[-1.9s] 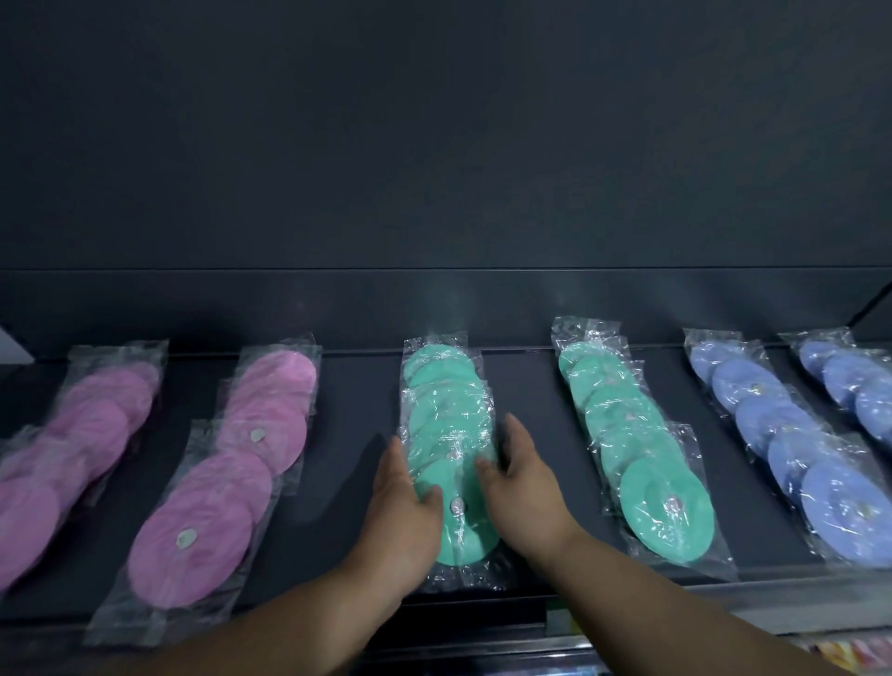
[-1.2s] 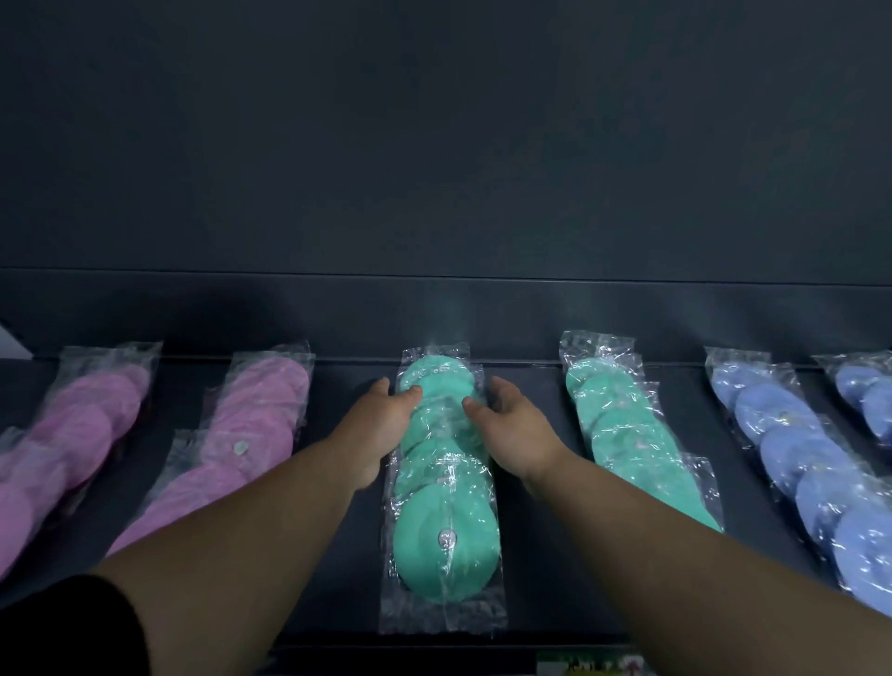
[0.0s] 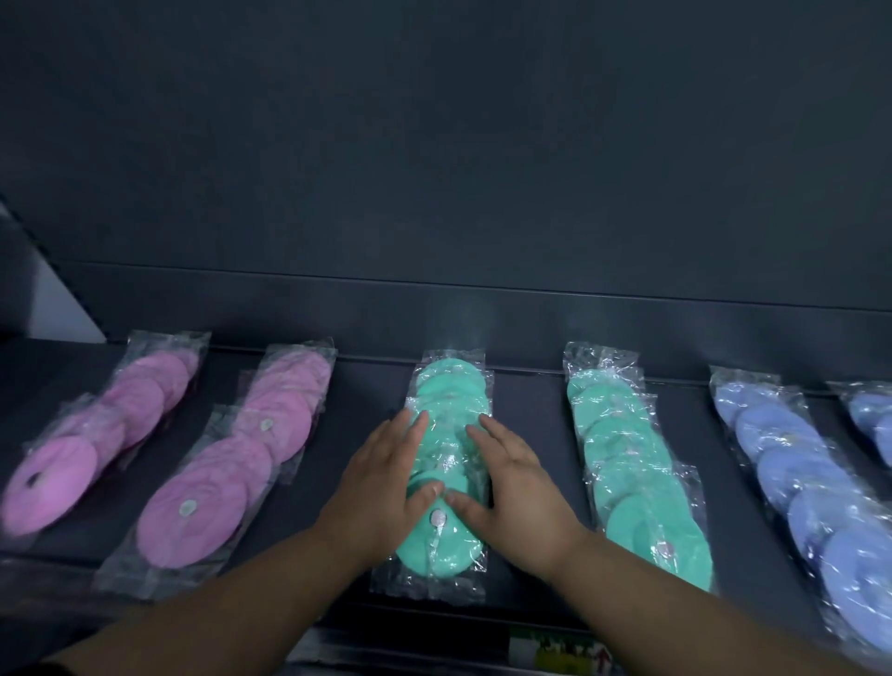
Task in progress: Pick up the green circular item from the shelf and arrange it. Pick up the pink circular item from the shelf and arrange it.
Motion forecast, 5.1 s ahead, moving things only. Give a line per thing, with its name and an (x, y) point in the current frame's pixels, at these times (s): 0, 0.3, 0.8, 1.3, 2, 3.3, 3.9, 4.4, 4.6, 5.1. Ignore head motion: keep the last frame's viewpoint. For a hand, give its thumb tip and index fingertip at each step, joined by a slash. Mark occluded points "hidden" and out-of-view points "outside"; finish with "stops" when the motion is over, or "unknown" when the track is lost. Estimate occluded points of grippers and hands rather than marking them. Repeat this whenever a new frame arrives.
pink round lid in clear wrapper: (191, 516) (191, 516) (191, 516) (219, 514) (214, 495) (239, 506) (233, 518) stops
left hand: (437, 484)/(422, 406) (434, 498)/(432, 442) (289, 453)/(277, 401) (185, 508)/(196, 437) (187, 495)/(199, 454) (223, 467)/(215, 398) (233, 428)/(213, 380) (255, 377)/(242, 364) (271, 380)/(278, 368) (244, 421)/(241, 357)
right hand: (442, 488)/(463, 415) (445, 512)/(460, 448) (343, 469)/(367, 411) (208, 476)/(273, 472) (186, 494)/(257, 446) (251, 467)/(289, 405) (251, 434)/(322, 392) (278, 390)/(298, 383) (267, 383)/(318, 370) (282, 416)/(296, 383)

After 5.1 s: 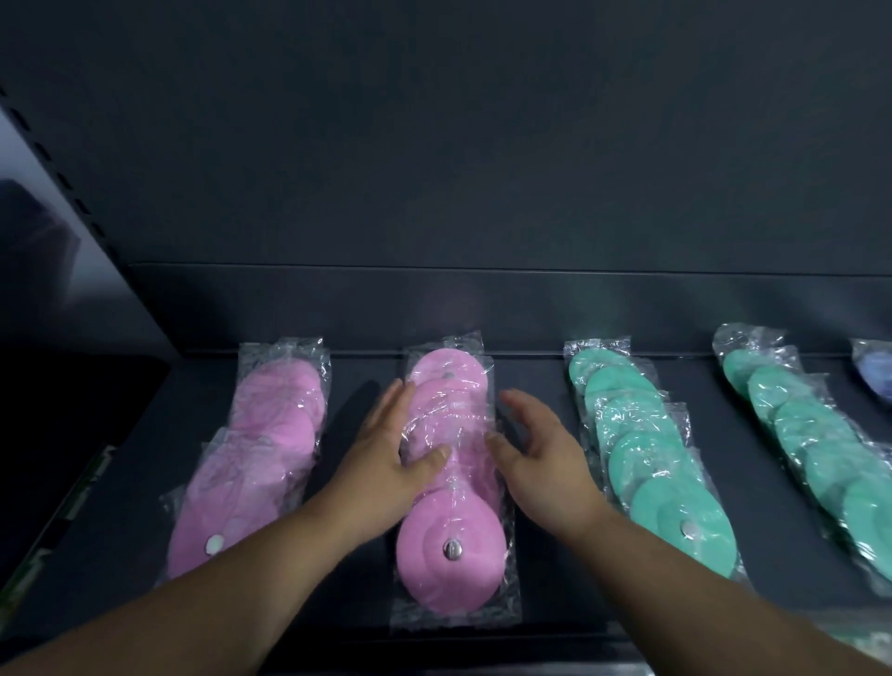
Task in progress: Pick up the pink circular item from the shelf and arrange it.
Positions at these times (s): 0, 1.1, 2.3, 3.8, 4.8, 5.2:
pink round lid in clear wrapper: (452, 553) (461, 558) (432, 557) stops
pink round lid in clear wrapper: (220, 537) (220, 537) (229, 544) (254, 530) (312, 537) (308, 545)
pink round lid in crinkled clear wrapper: (243, 477) (243, 477) (243, 477) (233, 469) (185, 485) (174, 487)
left hand: (449, 447)/(416, 370) (466, 546)/(422, 462) (216, 599)/(191, 462) (251, 508)/(229, 449) (172, 466)/(186, 457) (175, 492)/(185, 430)
right hand: (485, 436)/(487, 396) (490, 519)/(492, 481) (211, 578)/(283, 453) (227, 533)/(288, 432) (343, 479)/(338, 452) (336, 484)/(323, 467)

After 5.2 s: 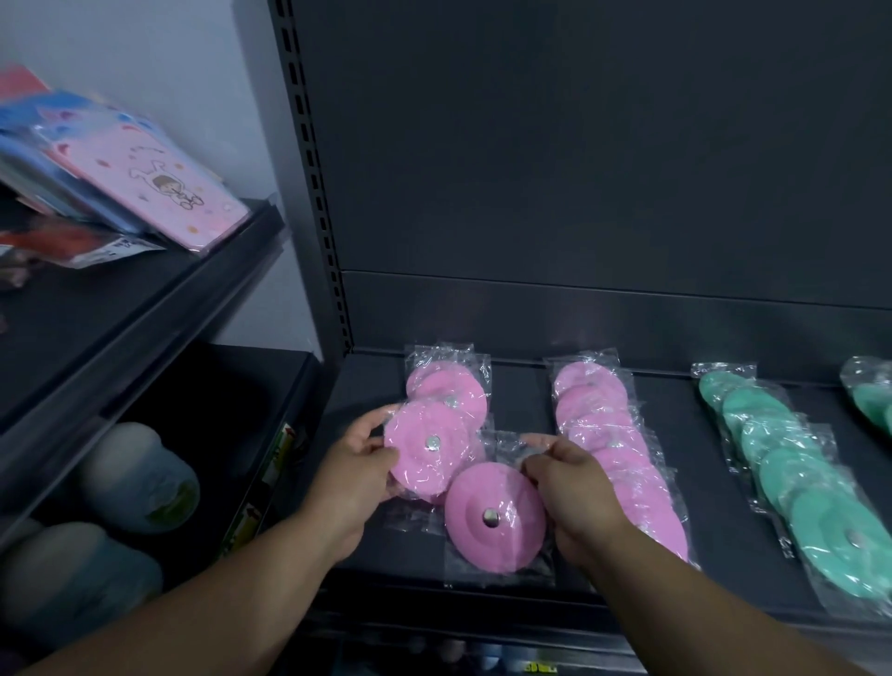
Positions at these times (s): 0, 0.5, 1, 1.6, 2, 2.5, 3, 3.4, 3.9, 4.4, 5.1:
pink round lid in clear wrapper: (493, 517) (483, 500) (478, 519) (454, 523) (452, 495) (450, 520) (446, 488) (455, 525) (444, 522) stops
pink round lid in crinkled clear wrapper: (429, 446) (419, 426) (442, 445) (445, 448) (449, 414) (450, 445) (445, 436) stops
left hand: (399, 456)/(403, 407) (399, 456)/(390, 399) (419, 468)/(436, 421) (452, 491)/(416, 433) (449, 473)/(417, 400) (448, 482)/(405, 426) (439, 461)/(403, 429) (446, 459)/(399, 425) (422, 390)/(387, 385) (432, 377)/(424, 374) (430, 375)/(406, 352)
right hand: (523, 464)/(514, 449) (500, 456)/(499, 454) (473, 448)/(475, 464) (459, 471)/(480, 465) (459, 456)/(473, 414) (465, 490)/(495, 443) (482, 445)/(496, 433) (470, 465)/(511, 418) (478, 402)/(503, 388) (471, 397)/(465, 395) (464, 390)/(459, 374)

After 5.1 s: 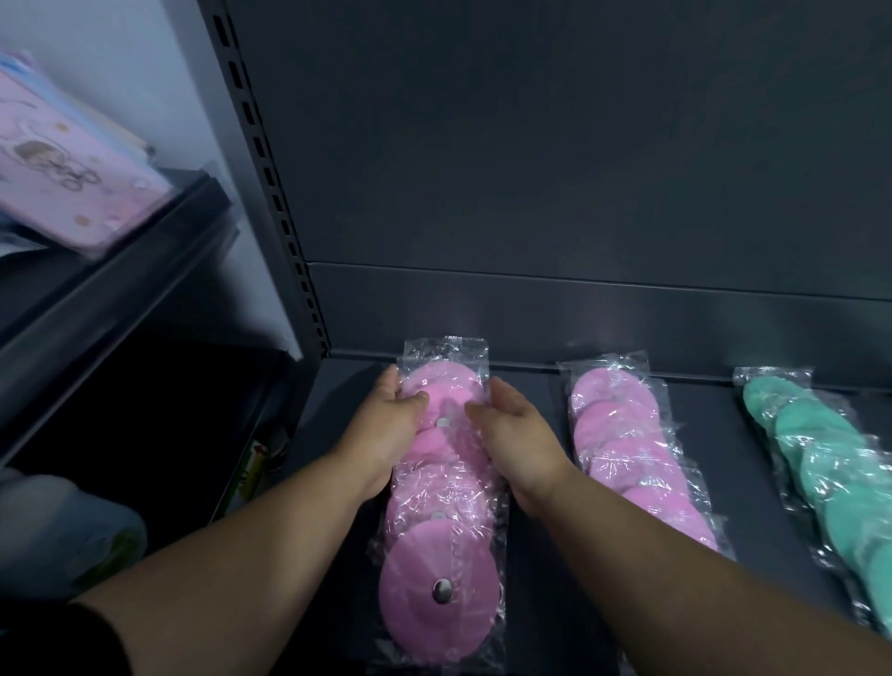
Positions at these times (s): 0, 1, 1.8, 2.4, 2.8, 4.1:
left hand: (422, 391)/(394, 359) (401, 393)/(402, 369) (418, 503)/(401, 433) (418, 556)/(397, 462) (437, 522)/(425, 479) (433, 552)/(388, 452)
right hand: (464, 411)/(458, 388) (494, 414)/(499, 387) (469, 505)/(489, 430) (452, 573)/(466, 489) (448, 525)/(462, 471) (446, 560)/(476, 479)

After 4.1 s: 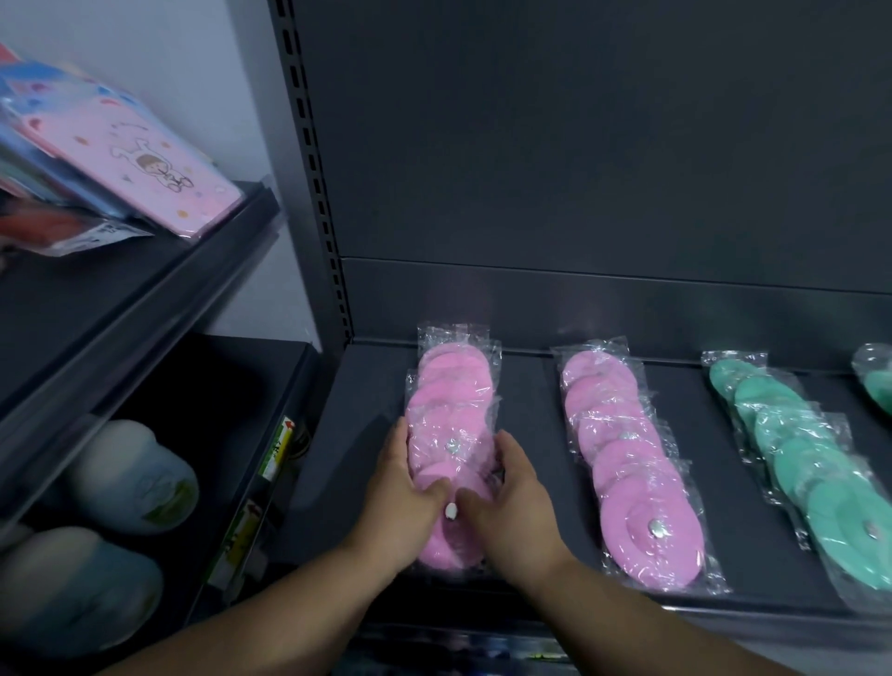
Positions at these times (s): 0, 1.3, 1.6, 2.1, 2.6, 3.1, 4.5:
left hand: (449, 486)/(410, 410) (422, 384)/(391, 372) (429, 382)/(399, 365) (431, 357)/(407, 349) (466, 432)/(427, 378) (445, 550)/(432, 413) (627, 463)/(602, 423)
right hand: (459, 495)/(483, 433) (474, 404)/(495, 378) (472, 392)/(500, 367) (474, 370)/(490, 361) (480, 441)/(511, 402) (474, 553)/(492, 481) (668, 479)/(674, 472)

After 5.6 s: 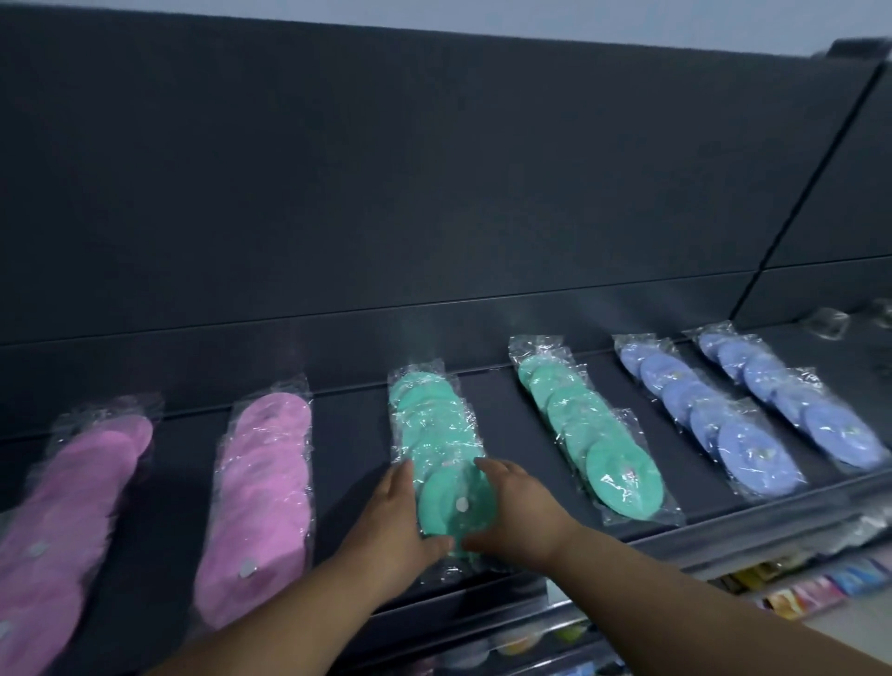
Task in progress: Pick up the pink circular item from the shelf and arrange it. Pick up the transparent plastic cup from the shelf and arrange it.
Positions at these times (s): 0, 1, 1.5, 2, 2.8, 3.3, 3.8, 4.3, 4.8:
pink round lid in clear wrapper: (251, 569) (256, 572) (246, 574) (245, 545) hidden hidden hidden hidden hidden
left hand: (458, 538)/(412, 448) (284, 557)/(222, 473) (236, 602)/(232, 520) (322, 547)/(292, 467) outside outside outside outside outside
right hand: (453, 538)/(471, 457) (322, 572)/(348, 471) (250, 583)/(277, 516) (371, 561)/(406, 489) outside outside outside outside outside

